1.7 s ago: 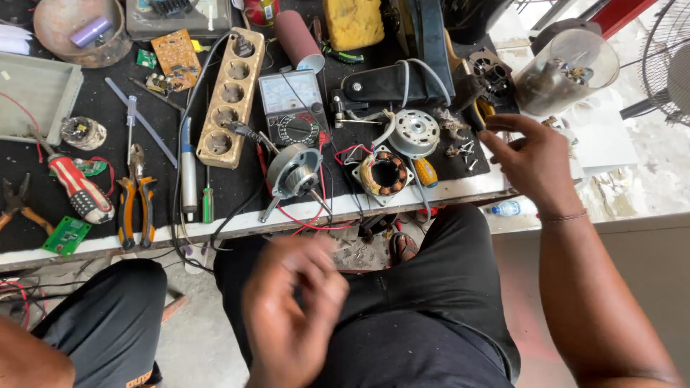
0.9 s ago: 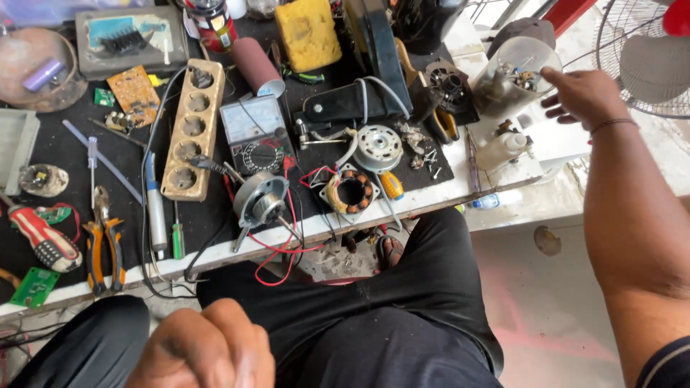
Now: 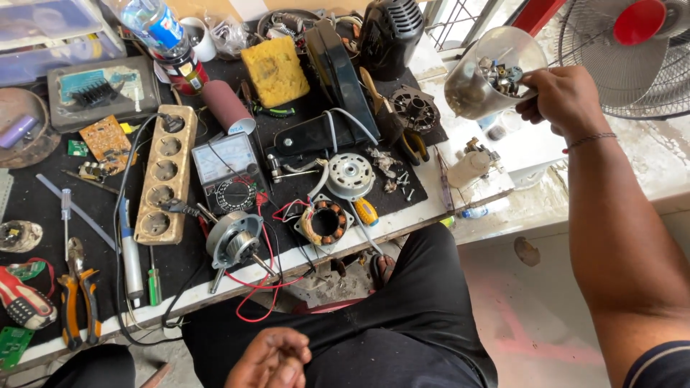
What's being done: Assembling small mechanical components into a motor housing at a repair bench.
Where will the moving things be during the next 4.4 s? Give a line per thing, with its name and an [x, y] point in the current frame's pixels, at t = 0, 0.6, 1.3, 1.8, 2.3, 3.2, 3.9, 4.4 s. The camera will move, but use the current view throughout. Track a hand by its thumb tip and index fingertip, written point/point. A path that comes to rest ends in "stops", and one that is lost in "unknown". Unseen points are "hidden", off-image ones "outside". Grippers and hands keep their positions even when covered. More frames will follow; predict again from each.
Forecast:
clear plastic tub of small parts: [495, 74] [421, 251] [359, 296] [363, 291] [358, 298] [354, 286] [364, 302] [345, 286]
left hand: [294, 364]/[302, 341] [366, 325]/[350, 239] [338, 351]/[317, 268] [361, 359]/[312, 277] [344, 357]/[310, 274] [341, 356]/[313, 267] [336, 359]/[320, 272] [348, 340]/[281, 271]
right hand: [530, 78]/[517, 88] [454, 219]/[435, 200] [399, 297]/[390, 239] [375, 326]/[364, 301] [391, 326]/[362, 289] [393, 313]/[374, 252] [399, 290]/[376, 239] [371, 315]/[356, 264]

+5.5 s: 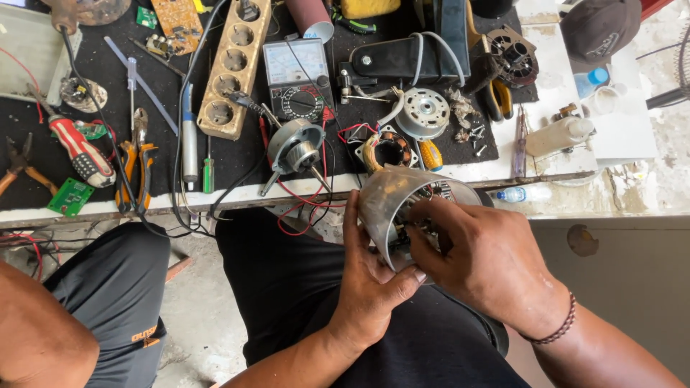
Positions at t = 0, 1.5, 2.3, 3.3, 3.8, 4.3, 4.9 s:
clear plastic tub of small parts: [415, 219] [413, 224] [415, 226] [419, 227] [409, 223] [408, 231] [405, 232]
right hand: [418, 229]/[417, 214] [435, 233]/[409, 211] [426, 241]/[403, 226] [449, 239]/[414, 227] [411, 217]/[433, 228] [409, 215]/[411, 218] [426, 226]/[434, 235]

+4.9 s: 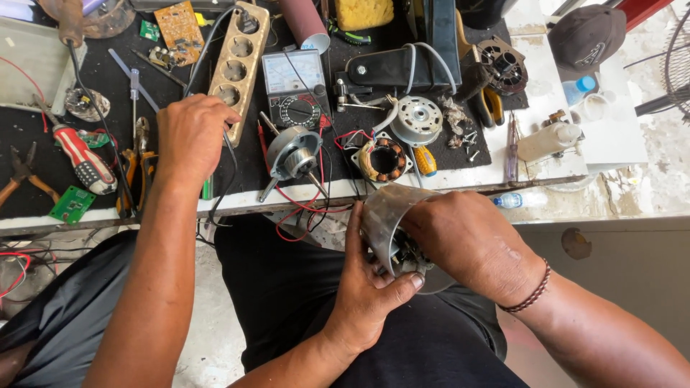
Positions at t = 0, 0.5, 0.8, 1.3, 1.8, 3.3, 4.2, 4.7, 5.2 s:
clear plastic tub of small parts: [402, 235] [404, 237] [403, 235] [405, 239] [403, 237] [402, 239] [418, 240] [439, 240] [569, 91]
left hand: [416, 279]/[359, 204] [418, 281]/[362, 208] [416, 278]/[360, 206] [421, 281]/[364, 208] [418, 278]/[361, 208] [416, 278]/[361, 208] [409, 273]/[368, 206] [437, 271]/[394, 197] [480, 233]/[447, 149]
right hand: [423, 229]/[430, 239] [425, 232]/[433, 242] [420, 227]/[431, 233] [419, 230]/[435, 239] [419, 229]/[428, 237] [409, 231]/[428, 235] [502, 219]/[495, 192] [461, 220]/[457, 204] [634, 65]/[611, 103]

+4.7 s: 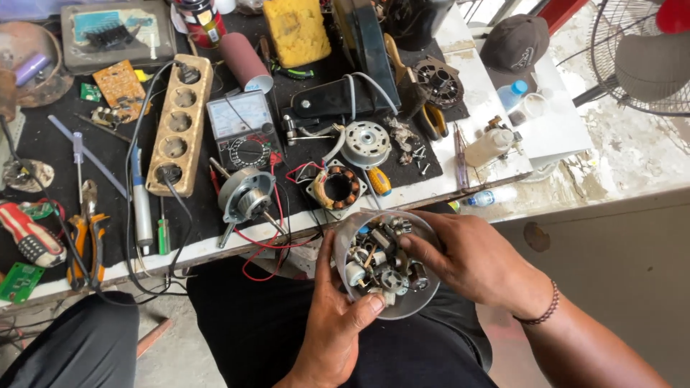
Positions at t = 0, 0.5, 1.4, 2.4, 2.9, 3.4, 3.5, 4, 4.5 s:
clear plastic tub of small parts: [387, 263] [483, 106] [495, 23] [469, 54] stops
left hand: [376, 299]/[337, 227] [387, 265]/[369, 180] [271, 318]/[275, 284] [283, 304]/[272, 265] [343, 305]/[321, 252] [332, 292]/[325, 263] [327, 290]/[324, 267] [333, 291]/[332, 272] [321, 283]/[328, 266]
right hand: [400, 242]/[400, 225] [531, 77]/[522, 111] [525, 6]/[520, 33] [565, 9]/[554, 4] [369, 257]/[356, 256] [354, 281]/[332, 266] [348, 285]/[327, 270] [355, 288]/[341, 274] [355, 280]/[346, 273]

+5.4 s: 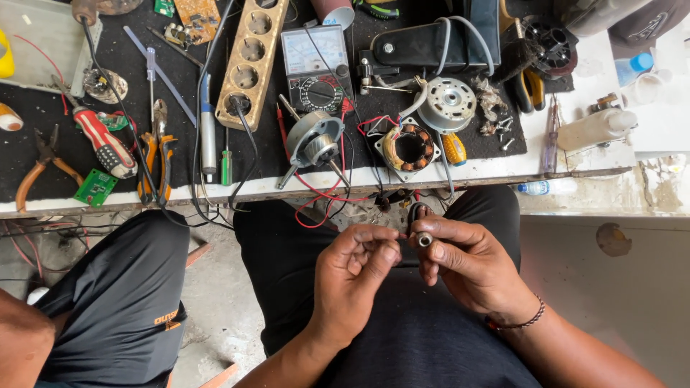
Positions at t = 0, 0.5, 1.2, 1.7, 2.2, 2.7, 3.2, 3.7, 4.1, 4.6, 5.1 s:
small round metal bushing: [424, 239] [423, 246] [422, 248] [422, 247] [443, 227] [454, 225] [480, 227] [461, 239] [430, 238] [418, 235] [410, 232]
metal motor housing with rotor and shaft: [315, 140] [315, 140] [315, 140] [315, 140] [315, 140] [316, 132] [315, 125] [357, 182] [369, 184] [374, 189] [380, 194]
left hand: [392, 246]/[398, 239] [417, 257]/[410, 239] [413, 257]/[418, 247] [410, 254]/[396, 229] [318, 170]/[289, 113] [335, 157]/[318, 100] [334, 141]/[312, 90] [353, 193]/[335, 155] [367, 201]/[343, 163] [375, 208]/[349, 167] [379, 211]/[355, 171]
right hand: [434, 252]/[420, 228] [433, 256]/[418, 233] [430, 258]/[414, 240] [434, 257]/[420, 239] [454, 237]/[437, 215] [468, 234]/[446, 215] [498, 234]/[471, 211] [461, 255]/[466, 231] [434, 253]/[438, 233] [412, 250]/[414, 225] [408, 248]/[412, 222]

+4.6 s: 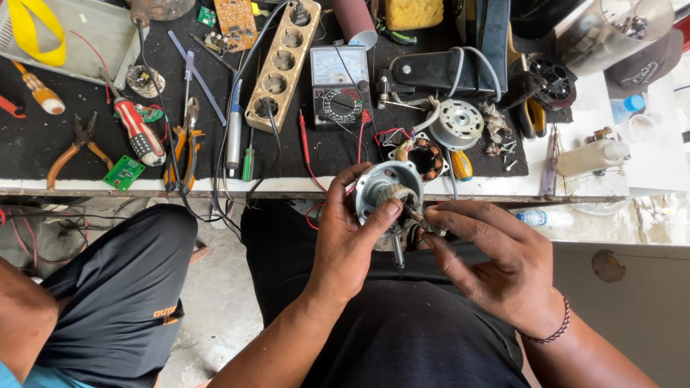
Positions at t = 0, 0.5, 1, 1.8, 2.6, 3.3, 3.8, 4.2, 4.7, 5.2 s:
small round metal bushing: [436, 228] [427, 227] [419, 227] [424, 225] [421, 224] [418, 227] [419, 226] [420, 226] [419, 229] [418, 233]
left hand: [394, 205]/[371, 169] [398, 209]/[376, 173] [395, 211]/[372, 174] [403, 218]/[364, 172] [402, 218]/[362, 174] [404, 219]/[364, 176] [406, 226]/[366, 181] [407, 218]/[366, 175] [402, 220]/[360, 178] [404, 223]/[366, 179]
right hand: [428, 243]/[433, 218] [424, 242]/[430, 218] [419, 243]/[422, 218] [418, 240]/[424, 213] [414, 233]/[410, 224] [413, 237]/[416, 218] [422, 215]/[416, 250] [413, 237]/[417, 217] [411, 227]/[411, 249] [410, 244]/[415, 224]

